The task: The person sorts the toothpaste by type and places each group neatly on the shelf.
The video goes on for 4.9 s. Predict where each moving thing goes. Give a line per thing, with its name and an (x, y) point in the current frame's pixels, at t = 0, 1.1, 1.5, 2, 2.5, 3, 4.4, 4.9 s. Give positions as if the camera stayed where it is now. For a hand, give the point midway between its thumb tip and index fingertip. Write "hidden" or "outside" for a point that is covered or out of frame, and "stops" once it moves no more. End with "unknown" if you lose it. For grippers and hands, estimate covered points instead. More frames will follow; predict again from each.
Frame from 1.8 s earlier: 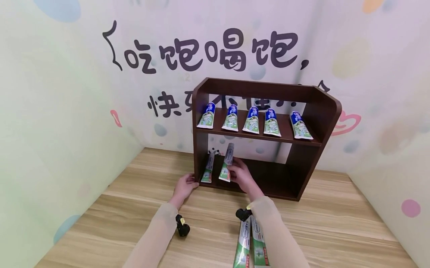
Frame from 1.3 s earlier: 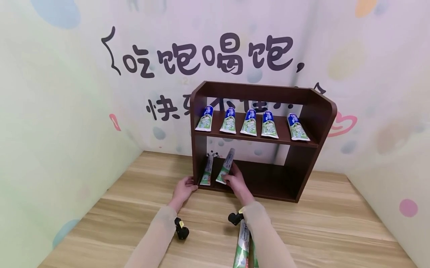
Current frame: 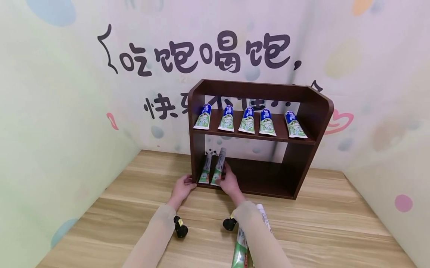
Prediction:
right hand: (220, 171) (220, 172) (218, 174) (218, 174) (219, 174) (219, 174) (233, 170) (242, 177)

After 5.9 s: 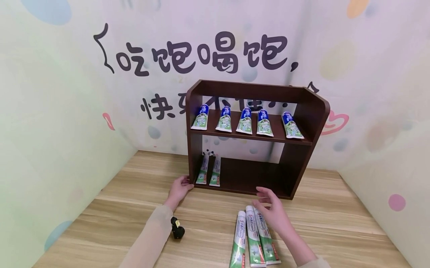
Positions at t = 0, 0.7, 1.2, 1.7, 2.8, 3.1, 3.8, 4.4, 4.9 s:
right hand: (254, 195) (258, 207) (259, 217) (258, 219) (260, 219) (260, 220) (259, 223) stops

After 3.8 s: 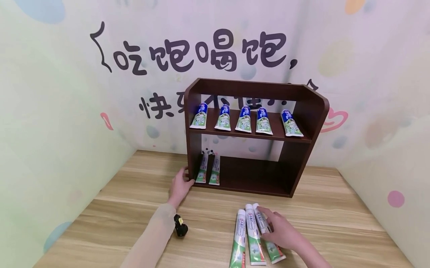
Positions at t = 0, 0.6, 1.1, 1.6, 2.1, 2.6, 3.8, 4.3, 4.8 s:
green and white toothpaste tube: (267, 234) (266, 235) (266, 234) (267, 234) (266, 235) (266, 233) (253, 185) (243, 175) (234, 160)
right hand: (258, 221) (257, 221) (257, 221) (257, 222) (256, 221) (257, 220) (251, 180) (244, 169) (236, 159)

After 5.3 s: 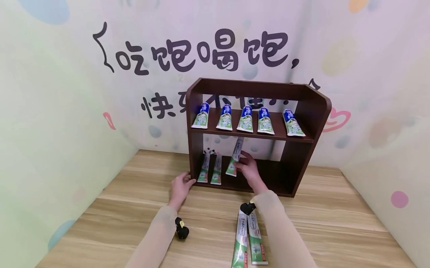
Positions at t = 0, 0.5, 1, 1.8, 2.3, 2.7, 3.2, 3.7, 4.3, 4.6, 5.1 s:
green and white toothpaste tube: (235, 158) (233, 163) (231, 170) stops
right hand: (236, 157) (235, 161) (232, 168) (233, 170) (231, 172) (231, 171) (232, 172) (232, 172) (231, 172) (234, 170) (245, 170)

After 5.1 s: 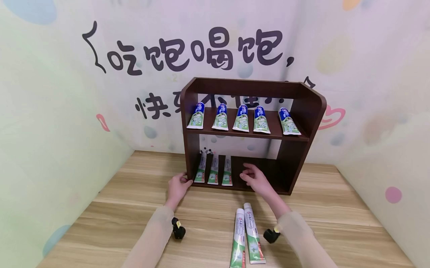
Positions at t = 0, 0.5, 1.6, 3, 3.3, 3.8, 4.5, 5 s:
green and white toothpaste tube: (252, 234) (252, 234) (252, 234) (252, 231) (252, 230) (254, 216) (253, 195) (252, 183)
right hand: (242, 169) (248, 181) (251, 215) (248, 221) (249, 219) (251, 207) (253, 187) (253, 177)

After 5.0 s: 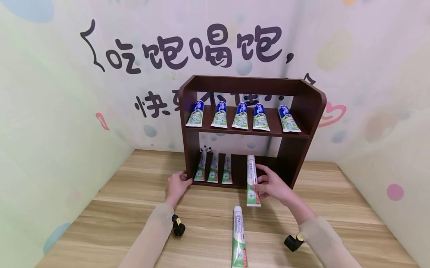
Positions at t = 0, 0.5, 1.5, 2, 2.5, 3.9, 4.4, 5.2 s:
green and white toothpaste tube: (252, 182) (246, 172) (245, 162) (244, 165) (244, 170) stops
right hand: (253, 176) (246, 165) (247, 158) (245, 161) (245, 165) (242, 170) (242, 170) (244, 167)

